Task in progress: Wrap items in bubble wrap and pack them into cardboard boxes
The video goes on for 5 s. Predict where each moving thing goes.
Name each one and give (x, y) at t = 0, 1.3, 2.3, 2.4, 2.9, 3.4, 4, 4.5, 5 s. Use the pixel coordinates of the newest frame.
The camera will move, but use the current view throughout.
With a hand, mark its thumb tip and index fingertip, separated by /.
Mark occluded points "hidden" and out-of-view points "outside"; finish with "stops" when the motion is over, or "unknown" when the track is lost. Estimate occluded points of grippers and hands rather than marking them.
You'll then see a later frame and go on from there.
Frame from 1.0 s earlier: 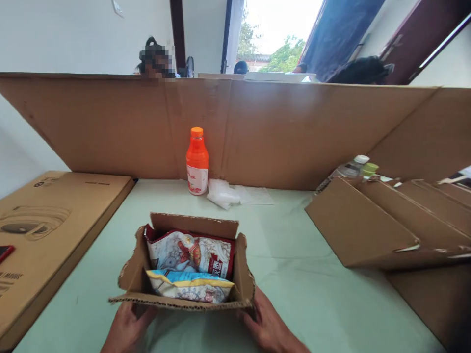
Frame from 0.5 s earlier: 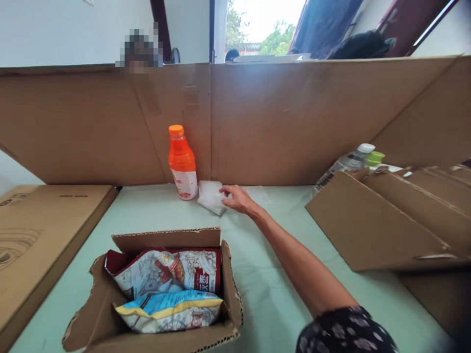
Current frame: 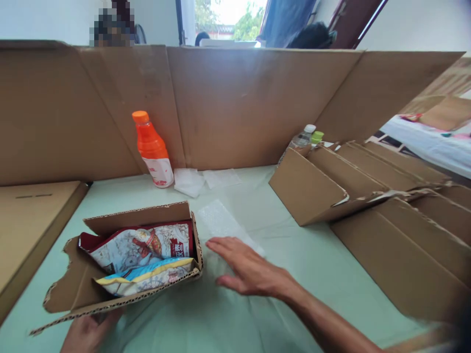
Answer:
open cardboard box with snack bags: (132, 263) (178, 207) stops
bubble wrap strip: (228, 227) (228, 227) (219, 317) (219, 329) (199, 346) (193, 315) (190, 303) (179, 304) (174, 312)
right hand: (229, 275)/(218, 244) (219, 281)/(217, 257) (234, 240)/(230, 229) (227, 244)/(220, 237) (207, 256)/(195, 249) (236, 331)/(228, 311) outside (205, 348)/(191, 341) (198, 340)/(185, 324)

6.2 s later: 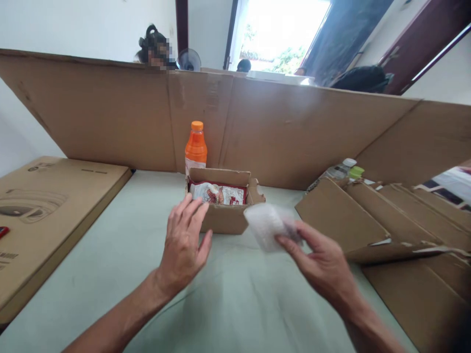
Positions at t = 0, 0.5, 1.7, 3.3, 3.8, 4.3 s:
open cardboard box with snack bags: (221, 203) (224, 199) (250, 264) outside stops
bubble wrap strip: (271, 227) (224, 204) (251, 258) (251, 258) outside outside
left hand: (204, 232)/(210, 213) (202, 217)/(215, 214) (211, 278)/(201, 248) outside unknown
right hand: (278, 236)/(272, 226) (220, 199)/(217, 202) (278, 297)/(295, 259) unknown

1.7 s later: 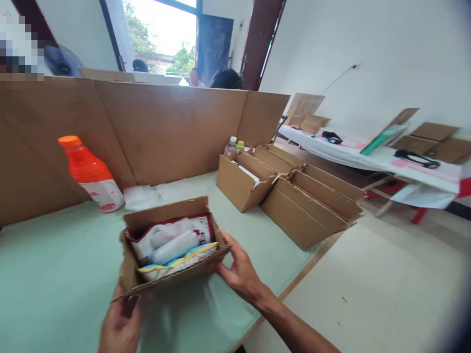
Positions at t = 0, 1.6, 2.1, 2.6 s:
open cardboard box with snack bags: (173, 252) (298, 226) stops
bubble wrap strip: (175, 246) (175, 246) (291, 204) (293, 200)
left hand: (139, 289)/(129, 266) (238, 329)/(242, 311) unknown

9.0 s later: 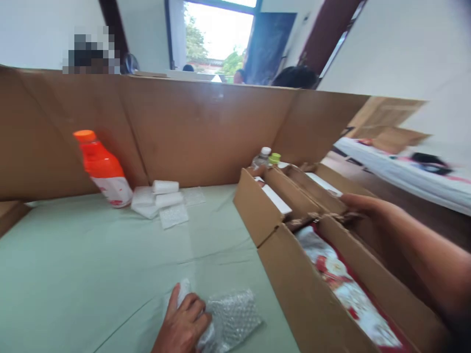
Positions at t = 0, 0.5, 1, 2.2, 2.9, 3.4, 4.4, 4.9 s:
open cardboard box with snack bags: (339, 292) (339, 292) (339, 292) (339, 292) (321, 302) (237, 298) (99, 292) (111, 288)
bubble wrap strip: (221, 316) (222, 317) (176, 215) (173, 194) (168, 196) stops
left hand: (203, 340)/(209, 322) (205, 348)/(208, 324) (167, 228)/(173, 221) (151, 217)/(152, 203) outside outside outside/(58, 332) unknown

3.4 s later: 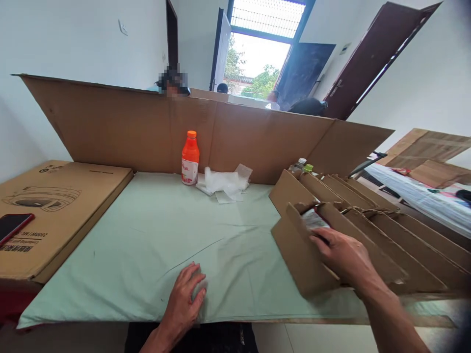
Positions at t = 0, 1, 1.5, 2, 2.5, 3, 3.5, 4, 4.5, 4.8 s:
open cardboard box with snack bags: (288, 244) (199, 226) (200, 228) (202, 231) (200, 219) (209, 204) (210, 206) (214, 201) stops
bubble wrap strip: (223, 183) (223, 183) (223, 186) (234, 170) (264, 247) (264, 247) (263, 253) (242, 248) (218, 260) (209, 266)
left hand: (201, 287)/(205, 276) (178, 250)/(171, 245) unknown

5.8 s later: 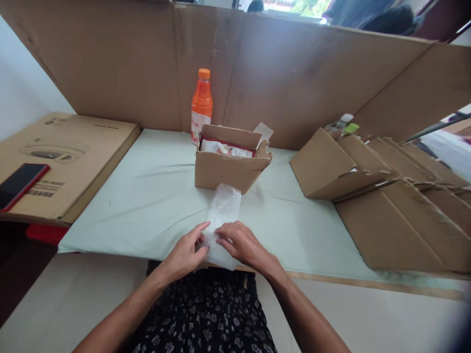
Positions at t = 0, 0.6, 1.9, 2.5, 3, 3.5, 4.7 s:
open cardboard box with snack bags: (230, 160) (230, 160) (230, 160) (230, 160) (230, 160) (230, 160) (204, 182)
bubble wrap strip: (222, 224) (216, 227) (207, 236) (211, 229) (238, 135) (229, 164) (204, 182)
left hand: (203, 248)/(208, 223) (205, 258)/(215, 245) (204, 237)/(208, 228) (212, 225)/(210, 223) (205, 206)/(205, 201) unknown
right hand: (219, 240)/(213, 236) (231, 254)/(223, 250) (215, 240)/(210, 238) (215, 235)/(214, 225) (250, 136)/(250, 138) (237, 158)/(245, 158) (232, 187)/(231, 181)

